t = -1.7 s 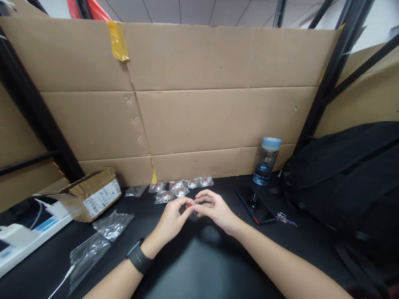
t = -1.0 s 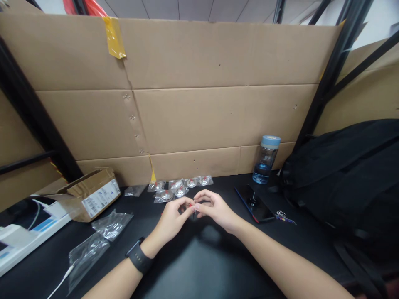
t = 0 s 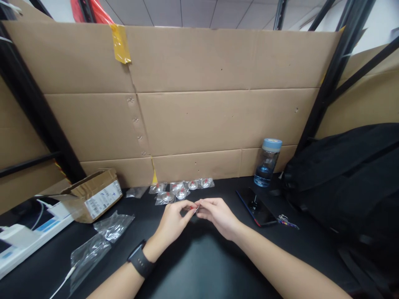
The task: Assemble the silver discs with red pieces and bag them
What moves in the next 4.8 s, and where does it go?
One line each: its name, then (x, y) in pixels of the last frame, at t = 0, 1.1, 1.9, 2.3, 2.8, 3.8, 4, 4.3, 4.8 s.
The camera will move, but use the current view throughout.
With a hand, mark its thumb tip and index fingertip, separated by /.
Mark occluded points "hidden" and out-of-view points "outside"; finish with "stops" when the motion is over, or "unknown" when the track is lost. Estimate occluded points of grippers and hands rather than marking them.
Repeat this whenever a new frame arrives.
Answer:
left hand: (194, 209)/(198, 208) (196, 208)/(197, 210) (193, 214)/(194, 217) (193, 215)/(194, 217) (192, 214)/(195, 216) (197, 210)/(199, 208) (196, 209)/(198, 207) (194, 210)/(200, 206) (199, 217)/(203, 200)
right hand: (199, 200)/(195, 207) (194, 212)/(195, 199) (192, 219)/(194, 203) (193, 219)/(196, 203) (192, 219)/(197, 204) (194, 212)/(201, 200) (195, 211)/(201, 200) (194, 214)/(200, 201) (197, 206)/(199, 203)

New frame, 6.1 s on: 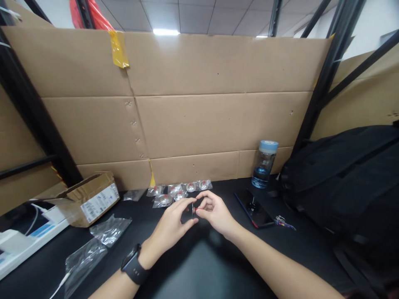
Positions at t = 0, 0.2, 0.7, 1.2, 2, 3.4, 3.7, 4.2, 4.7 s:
silver metal disc: (193, 210) (193, 210) (193, 212) (194, 211) (192, 210) (198, 216) (199, 214) (200, 212) (199, 219)
left hand: (195, 218)/(197, 201) (196, 218)/(197, 201) (196, 222)/(197, 203) (195, 222)/(198, 205) (194, 219)/(196, 203) (194, 217)/(198, 215) (193, 222)/(206, 214) (191, 225)/(199, 215) (188, 227)/(194, 229)
right hand: (196, 212)/(197, 200) (195, 210)/(197, 200) (196, 210)/(198, 204) (197, 213)/(199, 210) (200, 211)/(195, 214) (198, 207)/(195, 209) (199, 206)/(197, 208) (203, 207)/(199, 209) (205, 217)/(201, 219)

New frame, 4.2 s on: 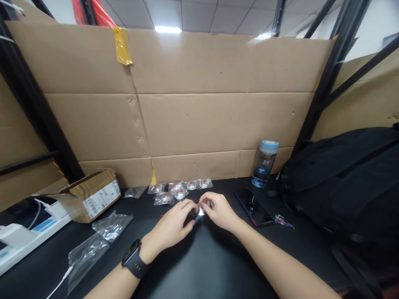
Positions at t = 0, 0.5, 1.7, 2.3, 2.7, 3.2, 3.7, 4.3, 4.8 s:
silver metal disc: hidden hidden (215, 205) (211, 201) (204, 209) (200, 214) (200, 214) (199, 217) (198, 219)
small red piece: (201, 205) (202, 215) (201, 216) (201, 216) hidden hidden hidden hidden hidden
small red piece: hidden hidden (179, 218) (180, 215) (184, 211) (192, 208) (193, 214) (193, 217) (193, 217)
left hand: (192, 222)/(200, 213) (189, 224)/(194, 227) (172, 219)/(178, 221) (171, 217)/(178, 221) (180, 212)/(188, 214) (190, 207)/(194, 208) (193, 214)/(197, 218) stops
right hand: (204, 205)/(200, 207) (206, 215)/(202, 217) (217, 207)/(212, 206) (212, 207)/(209, 200) (205, 217)/(200, 209) (200, 223)/(195, 213) (198, 223)/(195, 211) (198, 227)/(195, 214) (198, 231)/(194, 216)

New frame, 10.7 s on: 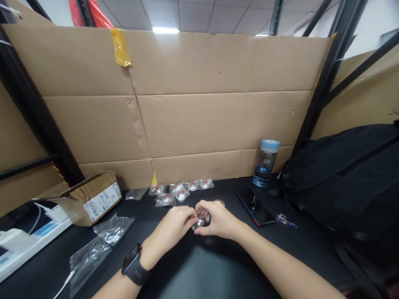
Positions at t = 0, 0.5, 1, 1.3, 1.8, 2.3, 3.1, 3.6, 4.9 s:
silver metal disc: (201, 220) (201, 219) (200, 219) (201, 217) (197, 213) (197, 222) (203, 231) (203, 234) (195, 237)
small red piece: (197, 219) (196, 217) (197, 218) (197, 216) (198, 209) (198, 218) (204, 226) hidden (193, 232)
left hand: (197, 219)/(197, 223) (196, 217)/(199, 219) (196, 219)/(201, 224) (193, 218)/(201, 218) (191, 212)/(194, 213) (187, 217)/(195, 215) (198, 229)/(196, 231) (204, 237)/(212, 233) (194, 231)/(200, 238)
right hand: (197, 235)/(197, 217) (197, 231)/(198, 215) (197, 233)/(197, 216) (198, 229)/(198, 215) (196, 223)/(198, 208) (199, 233)/(197, 217) (209, 231)/(201, 228) (210, 215)/(204, 218) (210, 215)/(208, 217)

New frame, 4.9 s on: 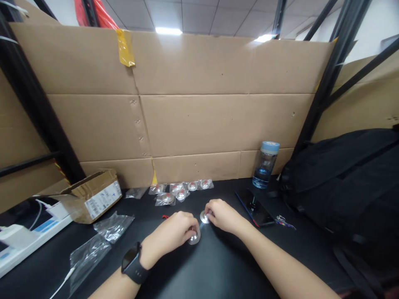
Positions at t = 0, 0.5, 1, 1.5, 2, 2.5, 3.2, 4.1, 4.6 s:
silver metal disc: (205, 217) (206, 218) (204, 221) (203, 222) (201, 220) (201, 216) (201, 204) (198, 207) (197, 208)
silver metal disc: (194, 236) (191, 236) (192, 239) (194, 237) (195, 232) (194, 232) (195, 210) stops
small red piece: (193, 231) (189, 232) (191, 235) (192, 233) (192, 229) (191, 229) (191, 207) stops
left hand: (194, 230)/(199, 237) (189, 232)/(190, 236) (189, 234)/(191, 238) (189, 231)/(191, 236) (190, 225)/(190, 231) (189, 225)/(190, 231) (190, 207)/(191, 212) stops
right hand: (210, 215)/(207, 217) (211, 216)/(209, 217) (209, 218)/(208, 219) (208, 218)/(207, 220) (208, 217)/(207, 220) (207, 213)/(206, 215) (205, 202)/(205, 206) (199, 204)/(201, 207) (200, 206)/(201, 207)

